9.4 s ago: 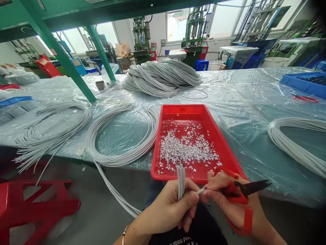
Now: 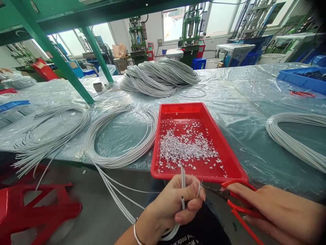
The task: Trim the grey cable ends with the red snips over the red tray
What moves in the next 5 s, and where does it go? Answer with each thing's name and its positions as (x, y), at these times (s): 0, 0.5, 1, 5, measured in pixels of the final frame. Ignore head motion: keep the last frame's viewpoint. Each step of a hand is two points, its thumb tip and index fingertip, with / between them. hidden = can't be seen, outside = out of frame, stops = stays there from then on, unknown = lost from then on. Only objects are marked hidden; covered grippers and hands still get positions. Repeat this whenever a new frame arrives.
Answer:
red-handled snips: hidden (245, 185) (229, 164) (263, 171)
bunch of grey cables: (183, 191) (181, 188) (190, 187) (173, 179)
left hand: (200, 182)/(202, 198) (197, 183)/(200, 196) (210, 185)/(206, 194) (194, 173)/(200, 178)

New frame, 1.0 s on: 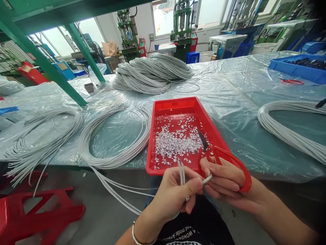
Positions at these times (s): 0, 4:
red-handled snips: (219, 155) (250, 159)
bunch of grey cables: (183, 180) (166, 174)
left hand: (201, 177)/(198, 186) (186, 167)/(192, 171)
right hand: (202, 161)/(209, 177) (225, 168)/(229, 148)

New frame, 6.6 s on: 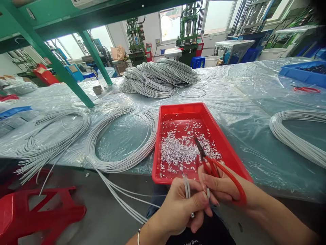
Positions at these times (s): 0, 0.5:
red-handled snips: (210, 165) (227, 172)
bunch of grey cables: (187, 191) (176, 184)
left hand: (208, 192)/(212, 206) (199, 176)/(198, 182)
right hand: (200, 175)/(206, 190) (196, 181)/(201, 180)

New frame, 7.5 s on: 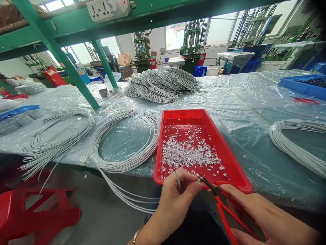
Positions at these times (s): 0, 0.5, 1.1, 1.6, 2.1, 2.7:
red-handled snips: hidden hidden (239, 179) (240, 182) (249, 186) (249, 189)
bunch of grey cables: (178, 182) (178, 183) (185, 185) (189, 185) (191, 185) (192, 185)
left hand: (204, 181)/(199, 186) (203, 181)/(197, 188) (211, 184)/(205, 189) (205, 184)/(211, 193) stops

